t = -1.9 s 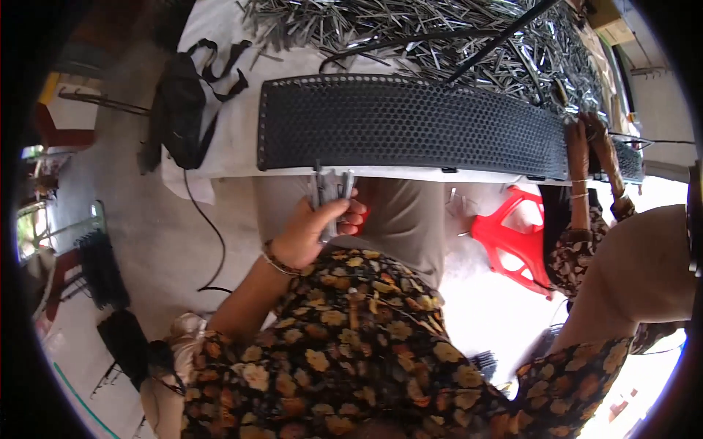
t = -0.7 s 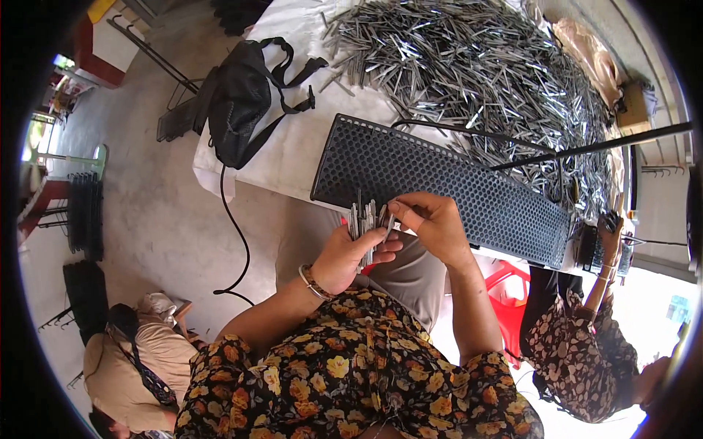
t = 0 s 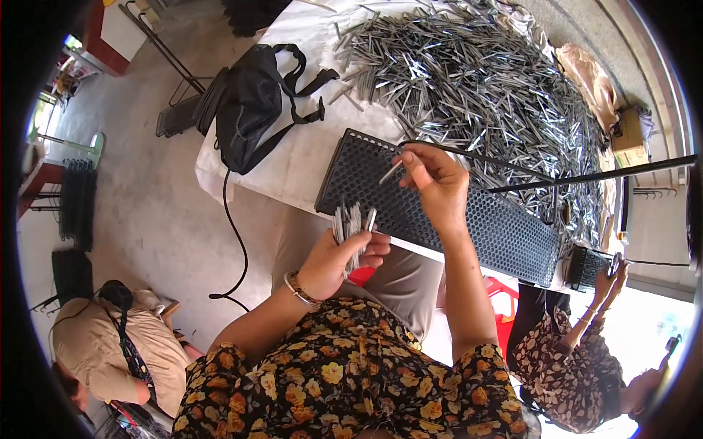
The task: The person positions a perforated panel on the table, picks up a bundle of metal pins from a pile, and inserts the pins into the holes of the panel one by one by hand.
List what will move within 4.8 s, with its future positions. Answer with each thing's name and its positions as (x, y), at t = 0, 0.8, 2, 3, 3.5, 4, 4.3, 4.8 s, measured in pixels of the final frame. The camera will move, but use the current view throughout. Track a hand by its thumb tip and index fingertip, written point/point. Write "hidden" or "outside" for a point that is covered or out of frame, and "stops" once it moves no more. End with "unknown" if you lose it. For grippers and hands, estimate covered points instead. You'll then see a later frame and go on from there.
single metal pin: hidden (379, 214) (406, 128) hidden hidden hidden hidden hidden
single metal pin: hidden hidden hidden hidden (383, 208) (387, 201) (386, 206) (391, 222)
right hand: (408, 155)/(407, 146) (415, 167)/(417, 157) (413, 146)/(416, 139) (419, 167)/(415, 162) (395, 189)/(392, 183) (400, 196)/(396, 184) (425, 165)/(428, 155) (417, 149)/(422, 141)

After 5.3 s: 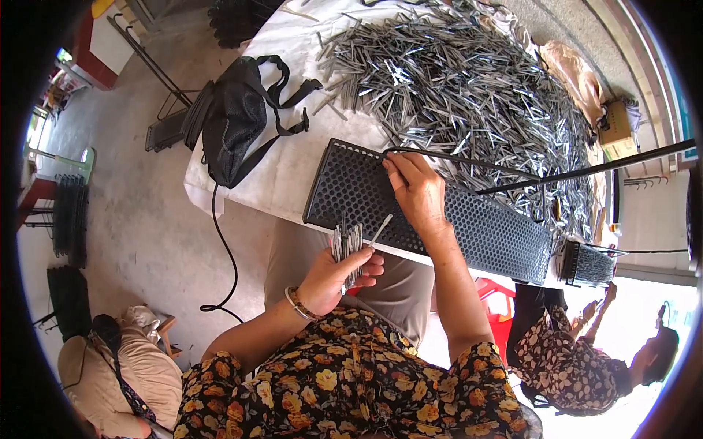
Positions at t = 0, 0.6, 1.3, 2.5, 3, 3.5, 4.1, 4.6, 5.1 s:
bundle of metal pins: (347, 245) (350, 250) (350, 257) (359, 256) (353, 229) (368, 249) (365, 255) (352, 245) (357, 246)
single metal pin: (381, 228) (384, 235) (384, 248) (392, 244) (388, 215) (404, 238) (399, 243) (382, 229) hidden
left hand: (366, 250)/(374, 248) (370, 255)/(377, 256) (371, 264)/(376, 266) (379, 262)/(382, 266) (373, 241)/(380, 240) (387, 257)/(393, 259) (385, 263)/(388, 266) (370, 252)/(378, 249) (371, 253)/(380, 251)
right hand: (391, 163)/(396, 155) (660, 158)/(618, 73) (638, 171)/(612, 110) (570, 245)/(555, 223) (463, 194)/(455, 180) (659, 218)/(627, 116) (609, 241)/(576, 174) (401, 214)/(407, 200) (415, 161)/(417, 152)

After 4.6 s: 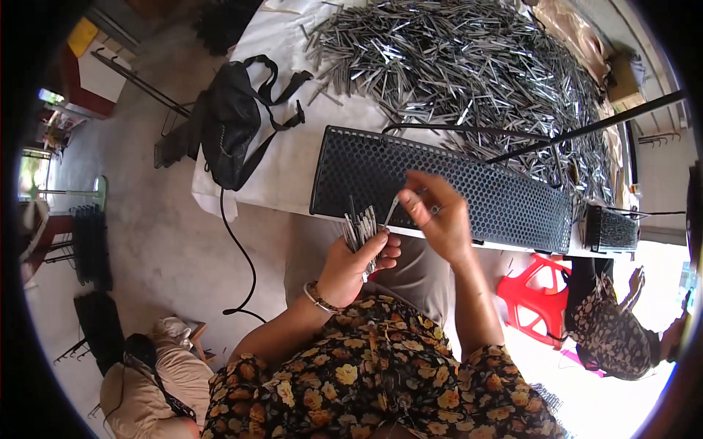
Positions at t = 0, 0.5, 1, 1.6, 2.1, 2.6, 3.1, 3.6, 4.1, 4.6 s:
bundle of metal pins: (361, 230) (368, 231) (373, 236) (373, 228) (375, 227) (380, 228) stops
single metal pin: hidden hidden (391, 228) (396, 224) (406, 203) hidden hidden hidden hidden hidden
left hand: (381, 235)/(389, 232) (383, 237)/(393, 233) (385, 242)/(394, 238) (383, 240)/(391, 239) (387, 235)/(398, 232) (392, 239)/(402, 235) stops
right hand: (406, 193)/(412, 176) (414, 135)/(415, 126) (402, 133)/(406, 122) (399, 141)/(403, 132) (416, 175)/(415, 171) (413, 139)/(416, 130) (405, 145)/(408, 135) (389, 195)/(389, 192) (429, 138)/(430, 131) (425, 139)/(425, 130)

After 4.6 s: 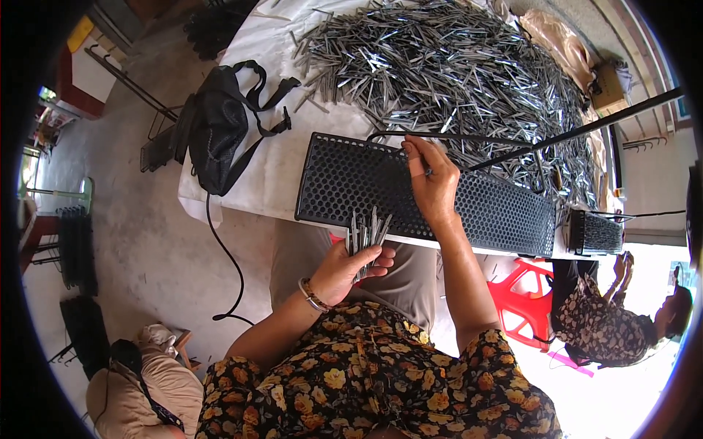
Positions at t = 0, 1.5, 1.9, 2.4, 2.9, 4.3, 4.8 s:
bundle of metal pins: (366, 236) (372, 234) (370, 233) (372, 236) (372, 235) (372, 235) (340, 225)
left hand: (376, 247)/(385, 244) (384, 245)/(393, 242) (384, 245)/(391, 243) (384, 248)/(392, 243) (384, 248)/(391, 242) (381, 243)/(391, 243) (354, 236)/(360, 246)
right hand: (410, 148)/(410, 139) (423, 153)/(427, 146) (404, 155)/(409, 146) (402, 160)/(406, 151) (400, 164)/(403, 150) (396, 181)/(399, 176) (347, 200)/(345, 197)

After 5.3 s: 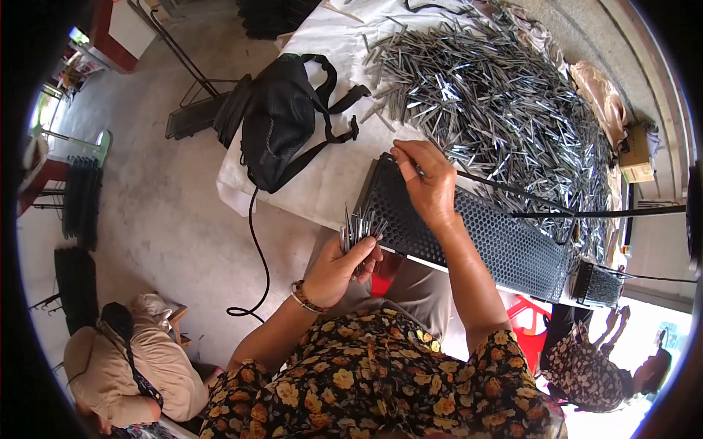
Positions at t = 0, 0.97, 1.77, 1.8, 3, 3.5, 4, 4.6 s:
bundle of metal pins: (360, 229) (392, 238) (337, 212) (338, 211) (361, 224) (365, 226) (374, 236) (378, 238)
single metal pin: hidden hidden hidden hidden (381, 223) (409, 170) hidden hidden
left hand: (370, 241)/(380, 241) (403, 251)/(402, 261) (352, 222)/(357, 229) (351, 220)/(357, 227) (376, 235)/(384, 234) (378, 234)/(386, 233) (387, 245)/(394, 244) (392, 247)/(400, 248)
right hand: (398, 155)/(401, 145) (398, 210)/(393, 203) (408, 160)/(411, 150) (408, 161)/(411, 151) (391, 205)/(393, 199) (423, 164)/(421, 158) (407, 179)/(409, 167) (410, 178)/(412, 169)

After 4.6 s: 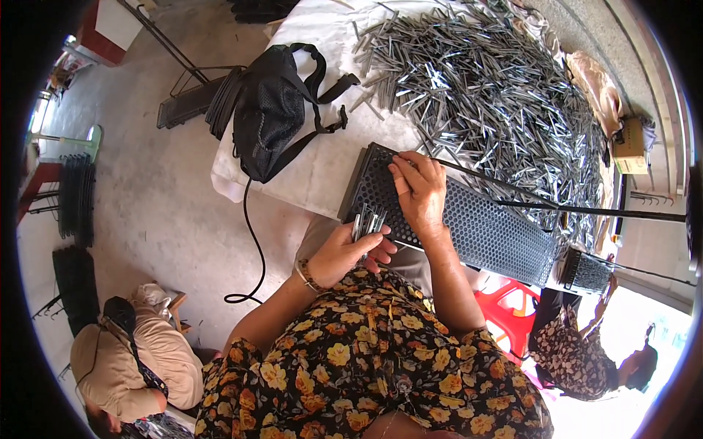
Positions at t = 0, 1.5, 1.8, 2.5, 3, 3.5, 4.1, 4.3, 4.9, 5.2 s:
bundle of metal pins: (367, 225) (370, 224) (365, 219) (370, 230) (371, 232) (381, 230) (347, 240) (350, 239) (378, 225) (377, 223)
single metal pin: hidden (390, 213) (386, 206) (425, 161) hidden hidden hidden hidden hidden hidden
left hand: (380, 234)/(388, 234) (383, 230)/(391, 232) (379, 226)/(388, 227) (384, 237)/(392, 241) (388, 240)/(389, 253) (392, 238)/(394, 238) (362, 254)/(368, 252) (363, 249)/(370, 251) (390, 235)/(401, 234) (389, 234)/(397, 230)
right hand: (397, 168)/(400, 159) (411, 169)/(414, 156) (402, 184)/(405, 170) (431, 171)/(435, 162) (413, 176)/(418, 166) (395, 208)/(391, 208) (369, 214)/(365, 200) (380, 210)/(378, 198) (422, 172)/(427, 163) (416, 175)/(420, 166)

